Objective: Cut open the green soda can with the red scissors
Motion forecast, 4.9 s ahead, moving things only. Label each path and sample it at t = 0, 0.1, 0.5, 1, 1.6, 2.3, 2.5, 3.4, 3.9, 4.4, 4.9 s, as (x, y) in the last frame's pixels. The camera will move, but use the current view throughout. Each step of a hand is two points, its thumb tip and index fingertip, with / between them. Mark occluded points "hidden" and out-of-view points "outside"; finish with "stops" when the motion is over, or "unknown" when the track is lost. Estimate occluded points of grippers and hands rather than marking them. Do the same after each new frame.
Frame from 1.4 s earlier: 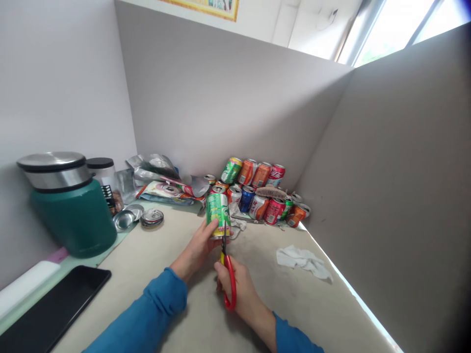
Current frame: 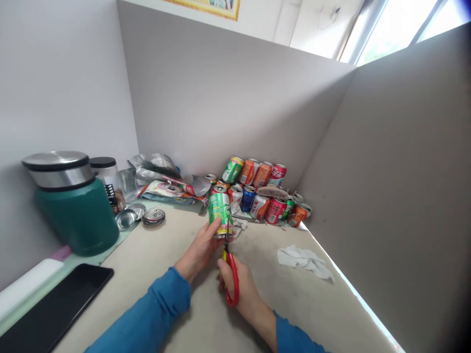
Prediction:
left hand: (222, 217)/(228, 220) (223, 218)/(229, 223) (223, 219)/(228, 224) (219, 217)/(223, 208) (220, 218)/(228, 225) (218, 217)/(224, 217) (214, 214)/(226, 218) (219, 218)/(226, 220) (213, 215)/(227, 220) (213, 214)/(224, 217) (213, 216)/(221, 214)

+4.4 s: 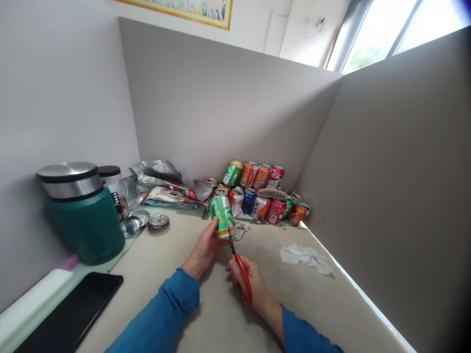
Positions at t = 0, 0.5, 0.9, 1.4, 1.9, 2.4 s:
right hand: (230, 259)/(228, 273) (230, 258)/(228, 272) (235, 256)/(227, 273) (231, 260)/(222, 271) (234, 271)/(219, 266) (236, 266)/(220, 267)

